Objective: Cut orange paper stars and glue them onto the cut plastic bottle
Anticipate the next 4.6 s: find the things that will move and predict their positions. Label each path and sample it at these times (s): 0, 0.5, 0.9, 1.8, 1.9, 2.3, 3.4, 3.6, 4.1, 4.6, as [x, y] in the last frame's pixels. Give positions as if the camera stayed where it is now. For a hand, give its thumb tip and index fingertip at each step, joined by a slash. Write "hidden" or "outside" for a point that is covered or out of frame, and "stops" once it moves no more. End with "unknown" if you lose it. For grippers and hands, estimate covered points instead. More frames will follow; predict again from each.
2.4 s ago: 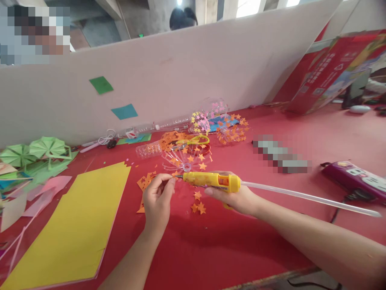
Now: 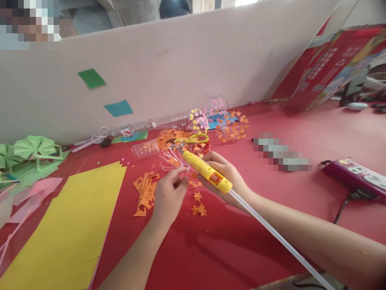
yellow hot glue gun: [207, 172] [199, 170] [198, 169] [201, 169] [203, 168] [212, 165] [220, 149] [222, 149] [219, 148] [223, 142]
left hand: [187, 177]/[190, 171] [187, 176]/[189, 171] [188, 176]/[190, 173] [186, 172]/[187, 173] [185, 172]/[187, 171] [178, 173]/[181, 171] [151, 169]/[150, 187] [117, 167]/[121, 165] [158, 167]/[161, 168] [163, 169]/[163, 183]
right hand: [199, 177]/[204, 181] [194, 176]/[199, 180] [193, 175]/[196, 177] [193, 173]/[199, 176] [195, 171]/[200, 175] [204, 168]/[208, 172] [211, 158]/[216, 159] [212, 156]/[217, 158] [209, 156]/[213, 156] [213, 148]/[219, 151]

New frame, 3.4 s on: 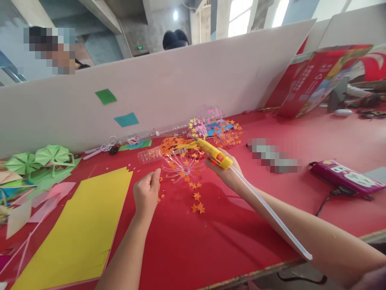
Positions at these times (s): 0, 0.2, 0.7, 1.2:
left hand: [156, 171]/[155, 187] [129, 169]/[131, 167] [162, 169]/[164, 171] [166, 171]/[167, 184]
right hand: [207, 160]/[211, 161] [208, 159]/[213, 161] [205, 159]/[209, 160] [209, 152]/[214, 154]

